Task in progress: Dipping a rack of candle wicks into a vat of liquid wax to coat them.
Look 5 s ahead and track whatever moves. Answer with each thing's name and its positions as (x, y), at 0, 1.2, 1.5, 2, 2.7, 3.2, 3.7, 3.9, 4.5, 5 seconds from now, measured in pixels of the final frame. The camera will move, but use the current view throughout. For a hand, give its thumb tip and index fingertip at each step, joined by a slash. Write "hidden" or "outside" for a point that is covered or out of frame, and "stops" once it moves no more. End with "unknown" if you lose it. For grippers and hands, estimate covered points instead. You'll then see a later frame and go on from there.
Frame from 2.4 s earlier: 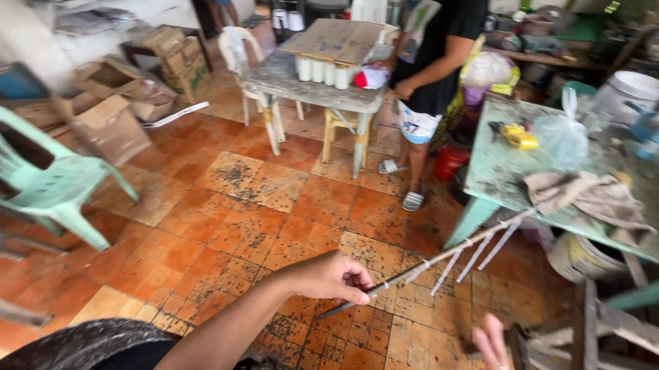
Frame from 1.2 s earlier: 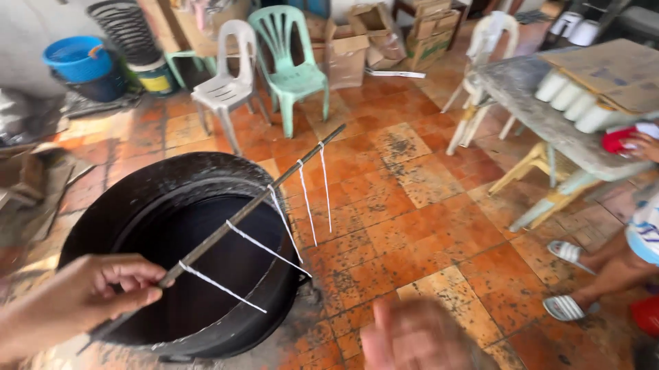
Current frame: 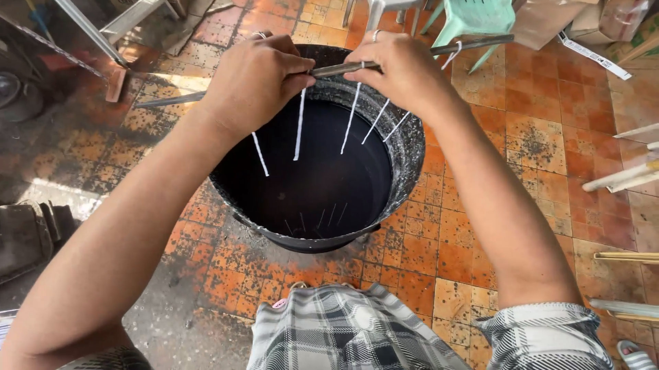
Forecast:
thin rod with white candle wicks: (332, 70) (297, 99) (297, 105) (291, 110) (293, 111) (299, 127) (330, 125) (342, 122) (320, 94) (329, 187)
left hand: (312, 80)/(313, 64) (285, 100)/(288, 97) (289, 106)/(283, 105) (286, 113)/(281, 112) (283, 116)/(287, 110) (294, 130)/(292, 126) (326, 126)/(325, 122) (340, 125)/(340, 118) (320, 100)/(317, 93) (327, 193)/(326, 185)
right hand: (351, 77)/(345, 62) (390, 168)/(414, 154) outside outside (325, 224)/(348, 198) (302, 204)/(308, 187) (359, 195)/(361, 185) (355, 192)/(362, 195) (357, 190)/(365, 200) (354, 186)/(360, 195)

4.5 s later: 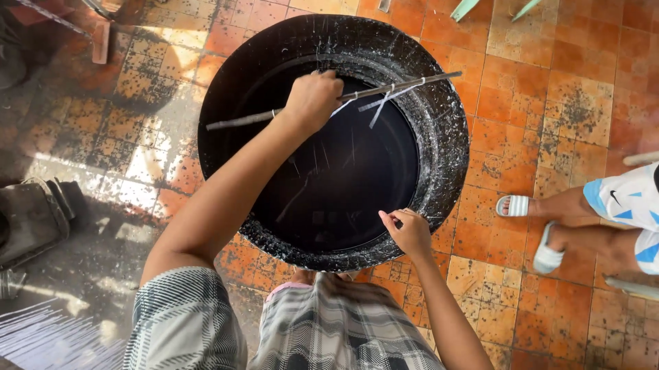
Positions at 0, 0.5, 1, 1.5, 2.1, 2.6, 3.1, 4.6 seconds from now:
thin rod with white candle wicks: (338, 100) (344, 183) (345, 179) (339, 176) (340, 162) (367, 144) (371, 145) (337, 174)
left hand: (338, 107)/(334, 99) (342, 190)/(341, 181) (340, 185)/(341, 176) (338, 183)/(337, 177) (342, 158)/(340, 155) (360, 129)/(367, 129) (354, 135)/(359, 133) (332, 175)/(332, 176)
right hand: (379, 215)/(388, 224) (376, 210)/(383, 219) (376, 205)/(382, 215) (379, 202)/(384, 213) (382, 216)/(384, 224) (415, 165)/(416, 146) (414, 166)/(411, 151) (371, 211)/(378, 201)

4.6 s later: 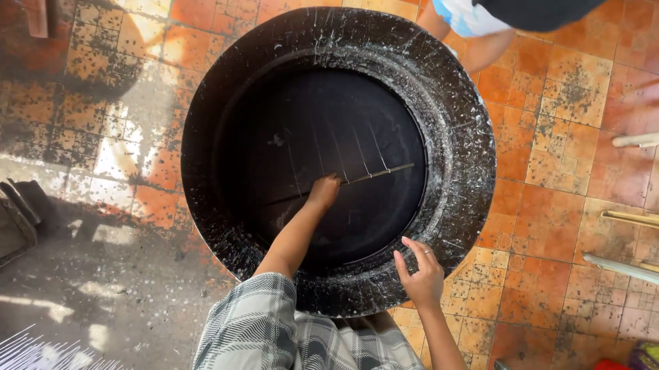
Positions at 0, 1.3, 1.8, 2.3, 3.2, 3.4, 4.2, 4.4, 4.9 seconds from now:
thin rod with white candle wicks: (342, 183) (358, 156) (399, 245) (419, 273) (342, 122) (328, 138) (337, 159) (353, 134) (411, 155)
left hand: (336, 185)/(337, 185) (355, 158)/(353, 154) (396, 234)/(397, 223) (406, 270)/(406, 259) (338, 131)/(337, 124) (332, 145)/(330, 139) (338, 164)/(337, 159) (352, 139)/(350, 134) (384, 150)/(394, 171)
right hand: (397, 254)/(403, 241) (398, 270)/(402, 251) (460, 269)/(457, 253) (482, 293)/(478, 272) (397, 276)/(400, 257) (393, 271)/(399, 253) (395, 266)/(400, 254) (391, 277)/(393, 260) (516, 243)/(528, 226)

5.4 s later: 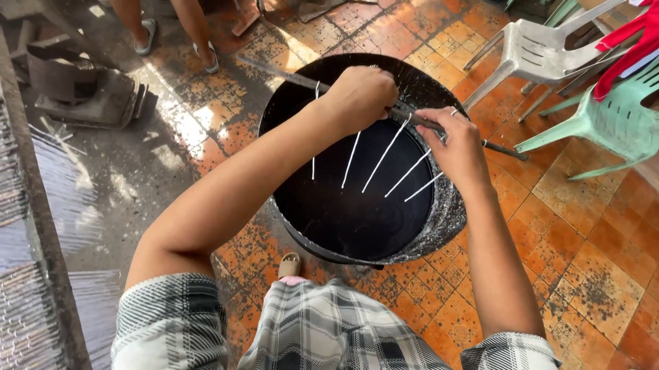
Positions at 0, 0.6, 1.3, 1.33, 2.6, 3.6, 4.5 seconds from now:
thin rod with white candle wicks: (389, 109) (363, 111) (369, 109) (369, 108) (356, 146) (381, 103) (344, 196)
left hand: (384, 112)/(382, 109) (360, 115)/(364, 109) (364, 113)/(366, 109) (364, 110)/(366, 107) (356, 143)/(355, 147) (381, 102)/(381, 105) (346, 198)/(345, 194)
right hand: (419, 129)/(416, 113) (386, 120)/(386, 112) (375, 223)/(393, 201) (376, 226)/(393, 205) (377, 219)/(382, 215) (374, 227)/(379, 221) (373, 217)/(378, 211)

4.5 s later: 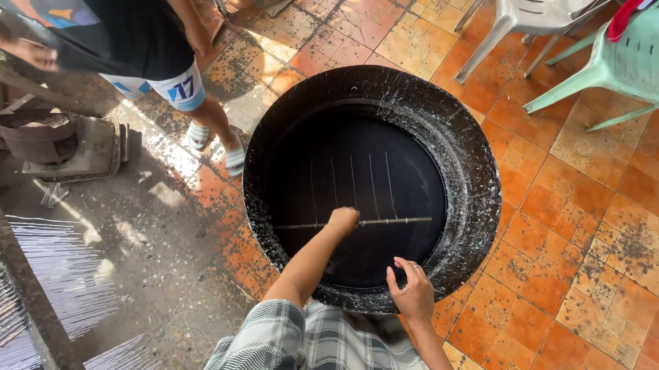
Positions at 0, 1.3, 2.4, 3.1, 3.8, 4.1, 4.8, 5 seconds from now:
thin rod with white candle wicks: (354, 223) (396, 222) (384, 241) (392, 235) (393, 208) (369, 154) (355, 216) (356, 193)
left hand: (356, 226)/(355, 221) (395, 224)/(395, 223) (382, 237)/(380, 243) (393, 240)/(392, 237) (393, 213)/(394, 208) (369, 160)/(368, 155) (354, 219)/(354, 214) (357, 196)/(357, 194)
right hand: (390, 270)/(394, 260) (385, 292)/(388, 282) (415, 279)/(407, 275) (412, 249)/(419, 233) (440, 275)/(462, 257) (406, 284)/(429, 263) (408, 275)/(414, 259) (410, 279)/(414, 264)

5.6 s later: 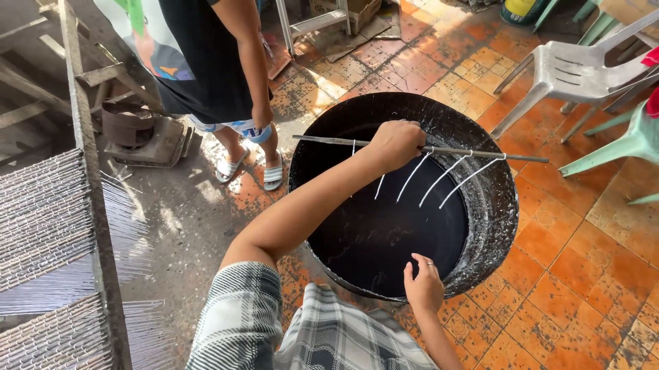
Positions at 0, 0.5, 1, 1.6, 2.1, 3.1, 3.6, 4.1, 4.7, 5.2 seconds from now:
thin rod with white candle wicks: (417, 148) (436, 172) (441, 183) (432, 171) (398, 134) (387, 199) (411, 145) (409, 156) (409, 169) (408, 173)
left hand: (418, 151)/(415, 149) (429, 167)/(427, 174) (433, 185)/(431, 184) (424, 173)/(425, 171) (396, 140)/(397, 134) (385, 202)/(384, 196) (411, 148)/(407, 146) (406, 160)/(407, 158) (394, 171)/(394, 166) (403, 177)/(406, 170)
right hand: (410, 264)/(413, 255) (407, 268)/(406, 270) (404, 268)/(405, 270) (407, 267)/(408, 266) (410, 265)/(410, 262) (409, 264)/(408, 262) (407, 266)/(405, 261) (445, 173)/(445, 156) (439, 181)/(434, 172) (438, 183)/(436, 171)

